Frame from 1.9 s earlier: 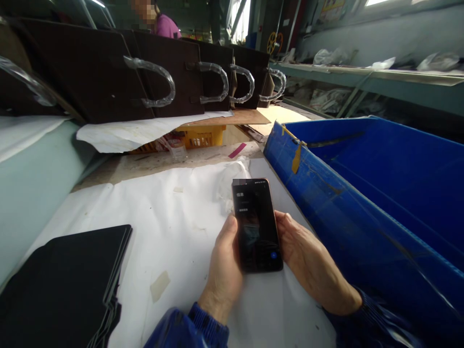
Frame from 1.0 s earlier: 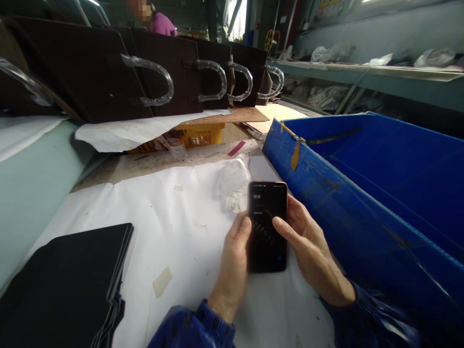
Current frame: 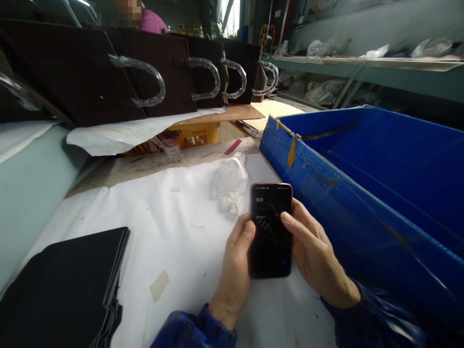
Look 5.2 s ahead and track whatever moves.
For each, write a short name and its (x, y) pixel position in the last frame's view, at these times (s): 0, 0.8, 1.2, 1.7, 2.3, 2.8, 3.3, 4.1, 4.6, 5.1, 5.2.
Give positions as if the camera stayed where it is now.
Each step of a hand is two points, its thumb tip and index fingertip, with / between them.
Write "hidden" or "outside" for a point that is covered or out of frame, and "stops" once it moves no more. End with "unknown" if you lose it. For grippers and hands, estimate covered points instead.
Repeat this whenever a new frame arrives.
left hand: (253, 218)/(264, 209) (247, 215)/(260, 215) (246, 215)/(259, 212) (246, 215)/(259, 213) (247, 215)/(259, 218) (247, 215)/(260, 216) (247, 216)/(259, 215) (250, 216)/(262, 221) (251, 218)/(261, 228) (250, 217)/(261, 215) (250, 217)/(261, 215)
right hand: (281, 207)/(273, 195) (276, 209)/(267, 195) (273, 210)/(264, 194) (271, 210)/(264, 195) (271, 210)/(268, 198) (266, 219)/(267, 199) (266, 218)/(268, 200) (273, 210)/(271, 201) (288, 198)/(276, 204) (293, 196)/(272, 198) (293, 196)/(273, 198)

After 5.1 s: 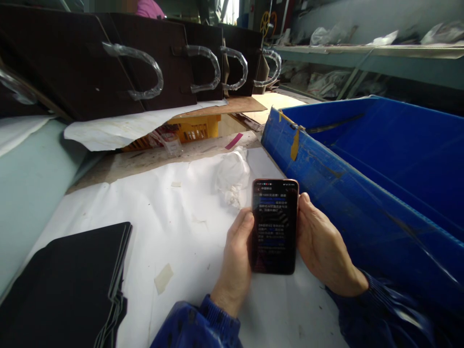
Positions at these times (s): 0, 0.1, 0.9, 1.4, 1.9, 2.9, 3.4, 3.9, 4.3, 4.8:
black smartphone: (275, 225) (275, 225) (274, 226) (266, 223) (255, 220) stops
left hand: (253, 211)/(264, 209) (253, 211)/(264, 209) (253, 210)/(264, 206) (244, 209)/(257, 204) (234, 207)/(246, 207) (237, 206)/(249, 204) (237, 207)/(249, 203) (237, 206)/(250, 206) (236, 206)/(250, 203) (236, 206)/(251, 202)
right hand: (299, 189)/(276, 191) (299, 189)/(277, 191) (280, 200)/(275, 195) (308, 196)/(292, 183) (285, 212)/(267, 227) (292, 206)/(266, 208) (299, 204)/(267, 204) (302, 199)/(284, 183) (299, 197)/(279, 187) (300, 199)/(279, 187)

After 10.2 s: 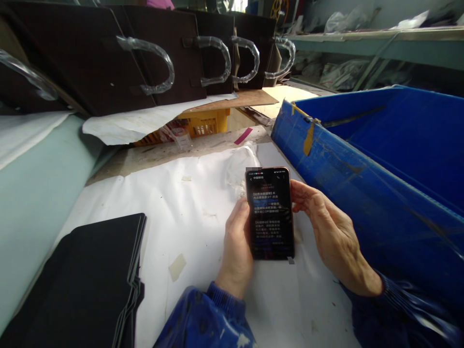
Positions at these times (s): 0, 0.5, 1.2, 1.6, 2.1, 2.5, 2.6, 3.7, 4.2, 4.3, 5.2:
right hand: (313, 192)/(288, 182) (294, 196)/(283, 184) (282, 201)/(273, 197) (290, 195)/(272, 196) (280, 204)/(272, 196) (273, 217)/(273, 197) (274, 218)/(274, 196) (271, 220)/(273, 196) (288, 196)/(273, 198) (288, 196)/(273, 198) (283, 197)/(273, 197)

